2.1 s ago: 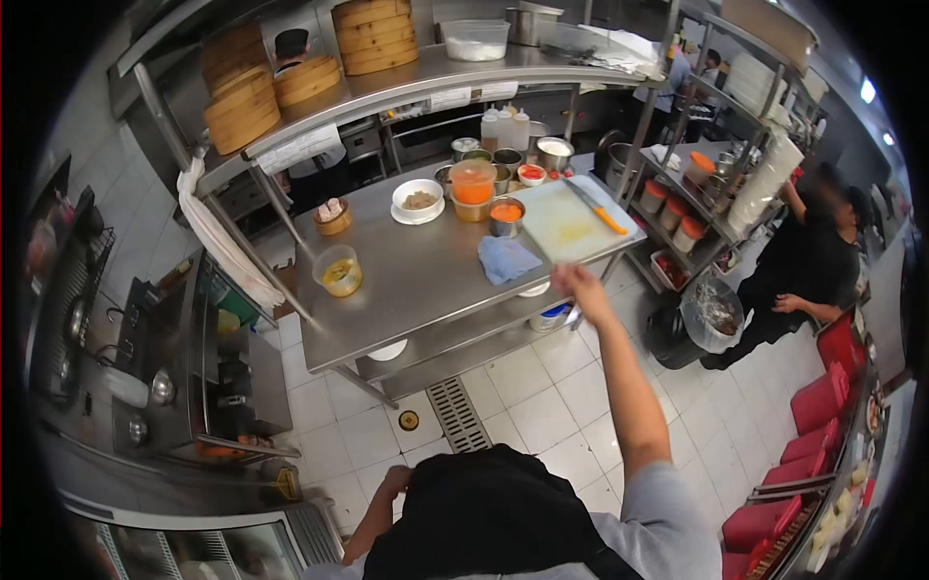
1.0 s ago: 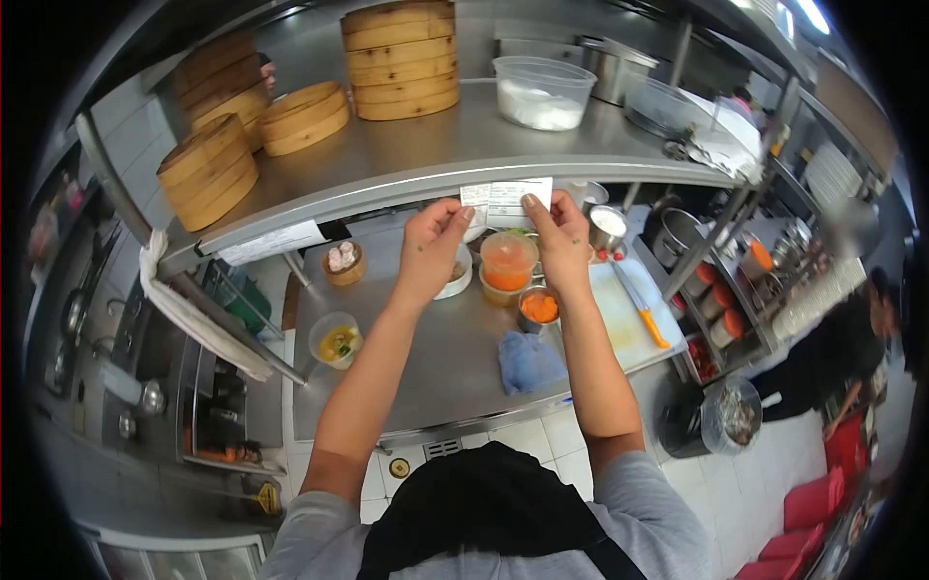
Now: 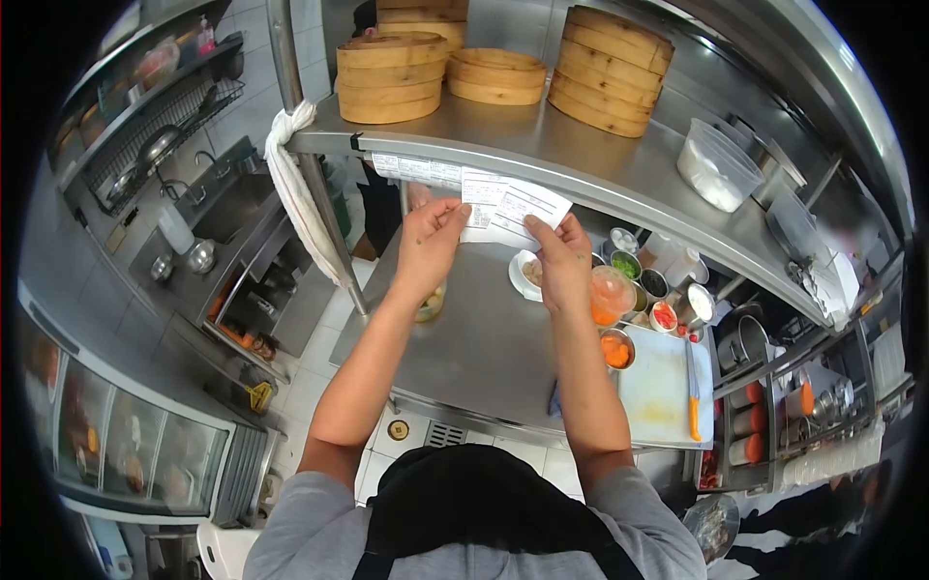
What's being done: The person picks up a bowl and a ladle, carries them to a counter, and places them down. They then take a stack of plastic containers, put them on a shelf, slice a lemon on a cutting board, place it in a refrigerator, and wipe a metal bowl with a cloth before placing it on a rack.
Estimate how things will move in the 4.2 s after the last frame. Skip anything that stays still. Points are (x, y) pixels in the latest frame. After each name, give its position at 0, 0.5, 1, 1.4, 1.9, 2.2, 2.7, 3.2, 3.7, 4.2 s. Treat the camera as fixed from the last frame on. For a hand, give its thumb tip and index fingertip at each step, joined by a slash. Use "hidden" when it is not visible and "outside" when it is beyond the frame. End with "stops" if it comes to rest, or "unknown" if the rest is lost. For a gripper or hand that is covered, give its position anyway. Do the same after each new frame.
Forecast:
blue cloth: (556, 399) (566, 390) (576, 380) (468, 357) (467, 215) (429, 217) (423, 231) (471, 225) (464, 355) (372, 320)
clear plastic tub of yellow food: (431, 302) (431, 302) (431, 302) (394, 309) (382, 329) (383, 329) (385, 330) (396, 316) (438, 267) (440, 269)
left hand: (468, 203)/(477, 205) (449, 200)/(458, 202) (396, 320)/(393, 295) (388, 336)/(381, 318) (382, 361)/(371, 348) (384, 360)/(372, 346) (381, 359)/(371, 344) (390, 342)/(381, 329) (437, 286)/(428, 271) (351, 408)/(345, 397)
right hand: (532, 215)/(540, 206) (549, 195)/(552, 198) (557, 395)/(574, 382) (463, 389)/(461, 368) (452, 217)/(456, 208) (430, 225)/(422, 217) (429, 253)/(420, 244) (468, 247)/(462, 230) (477, 390)/(468, 369) (376, 332)/(370, 318)

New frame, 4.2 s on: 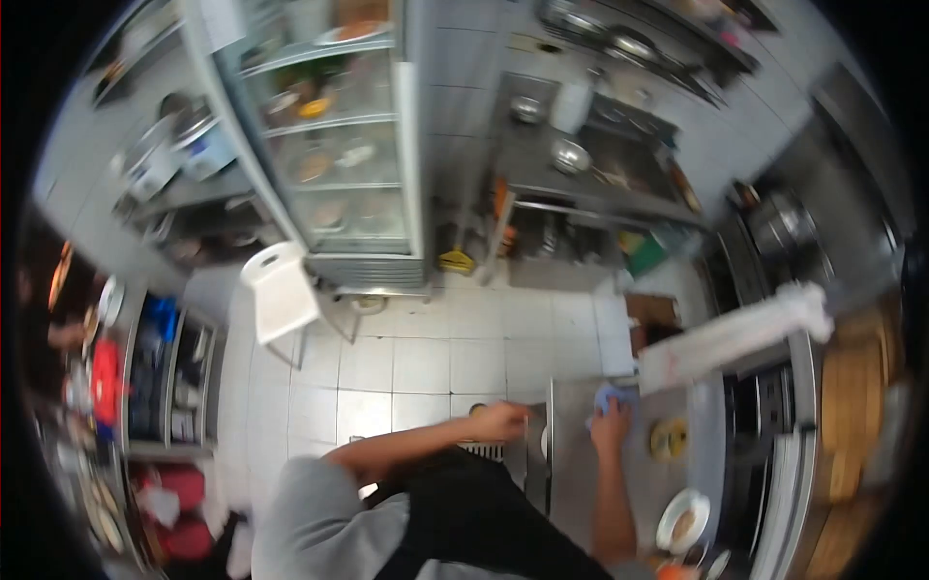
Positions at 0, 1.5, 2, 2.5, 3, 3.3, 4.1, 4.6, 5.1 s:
blue cloth: (610, 403) (577, 398) (547, 334) (597, 414) (594, 452) stops
steel mixing bowl: (570, 157) (568, 159) (541, 101) hidden hidden hidden hidden hidden hidden
white towel with red stripe: (730, 339) (730, 339) (730, 339) (730, 339) (730, 339) (742, 349) (740, 327) (738, 318) (732, 312)
left hand: (521, 427)/(527, 414) (553, 157)/(547, 165) (530, 111)/(529, 110) (604, 158)/(607, 164) (719, 301)/(748, 293) (720, 385)/(734, 374) (724, 374)/(723, 368) (735, 370)/(730, 354) (732, 362)/(728, 344)
right hand: (598, 409)/(609, 397) (571, 395)/(582, 389) (544, 326)/(556, 335) (599, 404)/(606, 420) (528, 399)/(546, 414) (356, 438)/(354, 452) (372, 461)/(373, 462) (396, 549)/(395, 549) (395, 530)/(399, 532)

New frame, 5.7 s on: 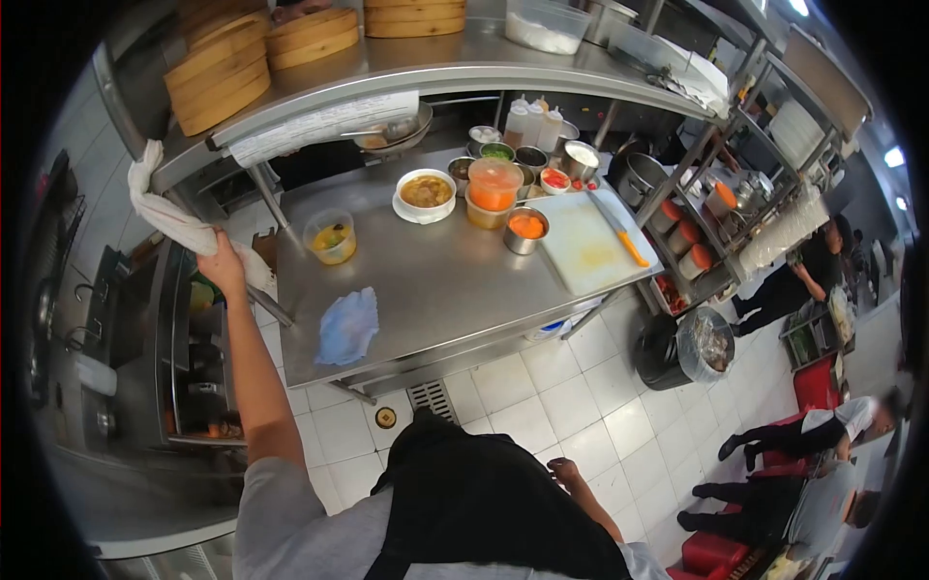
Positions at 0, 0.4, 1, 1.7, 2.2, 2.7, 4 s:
white towel with red stripe: (189, 228) (189, 228) (187, 226) (188, 220) (187, 219) (170, 255) hidden
left hand: (218, 222)/(213, 225) (220, 222)/(214, 225) (218, 222)/(215, 223) (220, 222)/(216, 225) (220, 222)/(218, 224) (355, 338)/(339, 322) (388, 190)/(389, 196)
right hand: (545, 461)/(547, 460) (530, 471)/(530, 466) (535, 476)/(537, 475) (532, 484)/(534, 479) (533, 483)/(535, 478) (530, 441)/(528, 439) (451, 207)/(458, 201)

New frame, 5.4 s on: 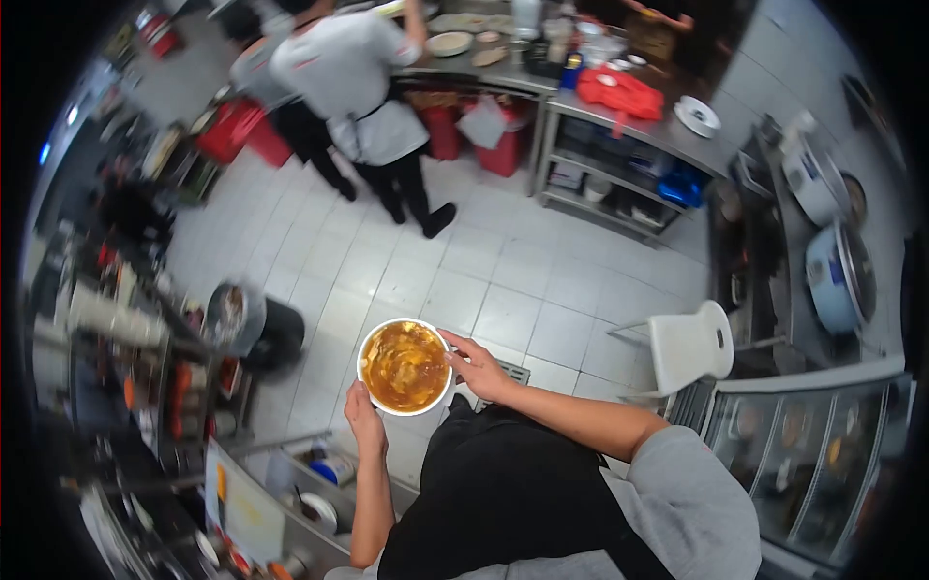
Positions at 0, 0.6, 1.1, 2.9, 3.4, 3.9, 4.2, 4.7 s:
white bowl of food on a saucer: (405, 367) (575, 204) (661, 161) (667, 119) (667, 119) hidden hidden hidden
yellow lemon: hidden hidden (657, 34) (657, 34) (626, 321) (574, 330) (516, 396) (369, 530)
left hand: (358, 383)/(367, 373) (538, 186)/(543, 190) (639, 137)/(638, 146) (708, 44)/(712, 51) (643, 279)/(655, 292) (566, 351)/(583, 345) (543, 389)/(548, 389) (330, 572)/(320, 568)
right hand: (446, 354)/(438, 331) (608, 222)/(613, 211) (683, 177)/(686, 174) (647, 376)/(647, 376) (501, 349)/(493, 348) (427, 409)/(427, 411) (403, 395)/(404, 395) (287, 485)/(289, 487)

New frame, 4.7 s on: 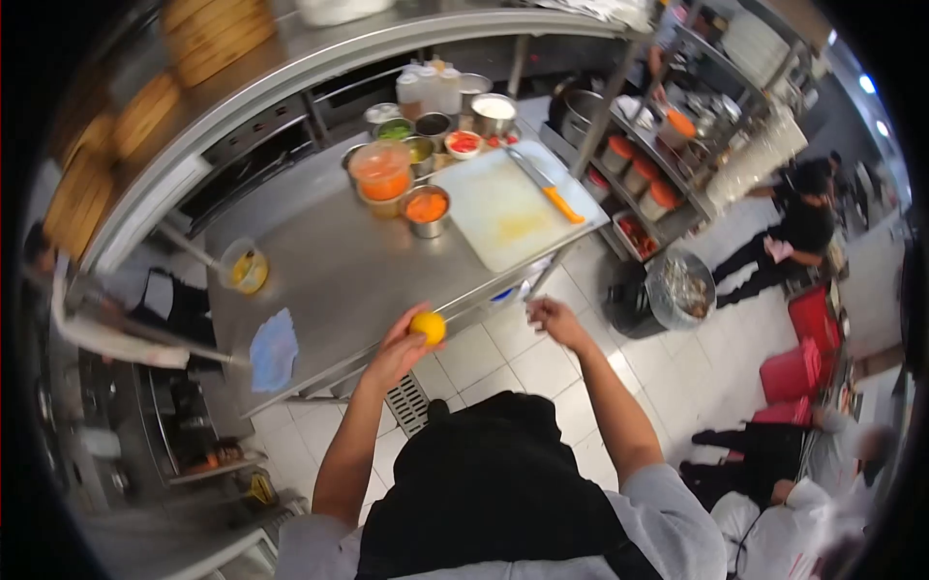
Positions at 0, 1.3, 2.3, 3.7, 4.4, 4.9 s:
yellow lemon: (427, 328) (484, 241) (484, 249) (477, 251) stops
knife with orange handle: (546, 186) (551, 216) (554, 217) (550, 213) (548, 208) (534, 199)
left hand: (423, 328)/(431, 304) (525, 211)/(523, 195) stops
right hand: (534, 311)/(529, 307) (582, 252)/(580, 240) (584, 255)/(586, 254) (578, 253)/(577, 251) (572, 248)/(576, 249) (555, 238)/(559, 236)

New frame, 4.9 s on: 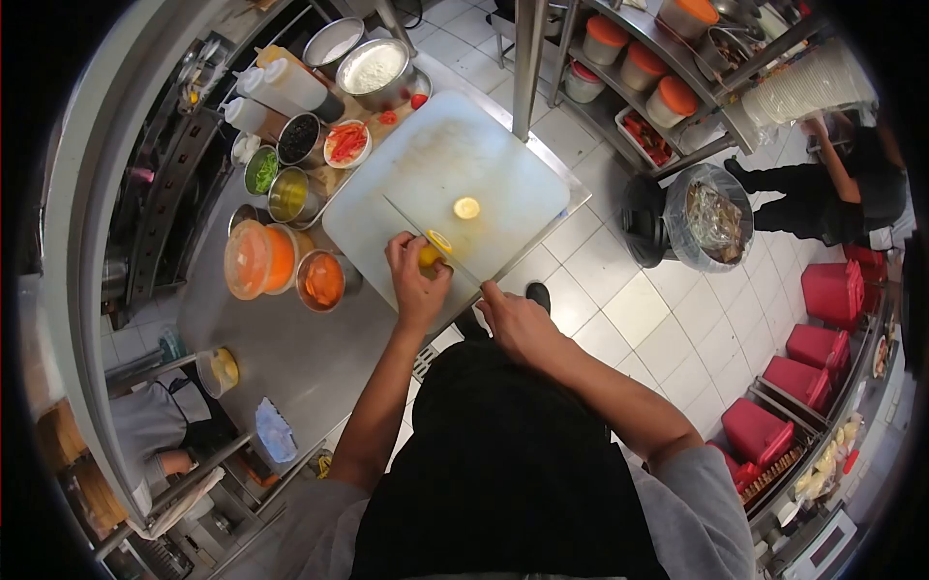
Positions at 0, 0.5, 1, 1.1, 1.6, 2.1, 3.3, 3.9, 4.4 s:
yellow lemon: (431, 252) (432, 252) (422, 260) (421, 259) (427, 391) (418, 473) (326, 517) (287, 577) outside
knife with orange handle: (440, 251) (423, 226) (456, 194) (464, 180) (490, 231) hidden hidden hidden hidden
left hand: (438, 261)/(430, 237) (440, 259)/(430, 237) (434, 269)/(411, 248) (435, 266)/(410, 249) (438, 392)/(399, 383) (418, 478)/(401, 477) outside outside outside
right hand: (484, 305)/(494, 292) (463, 270)/(471, 257) (507, 237)/(513, 222) (515, 220)/(519, 204) (448, 286)/(427, 273) (431, 478)/(404, 469) (332, 523)/(321, 514) outside/(283, 576) outside

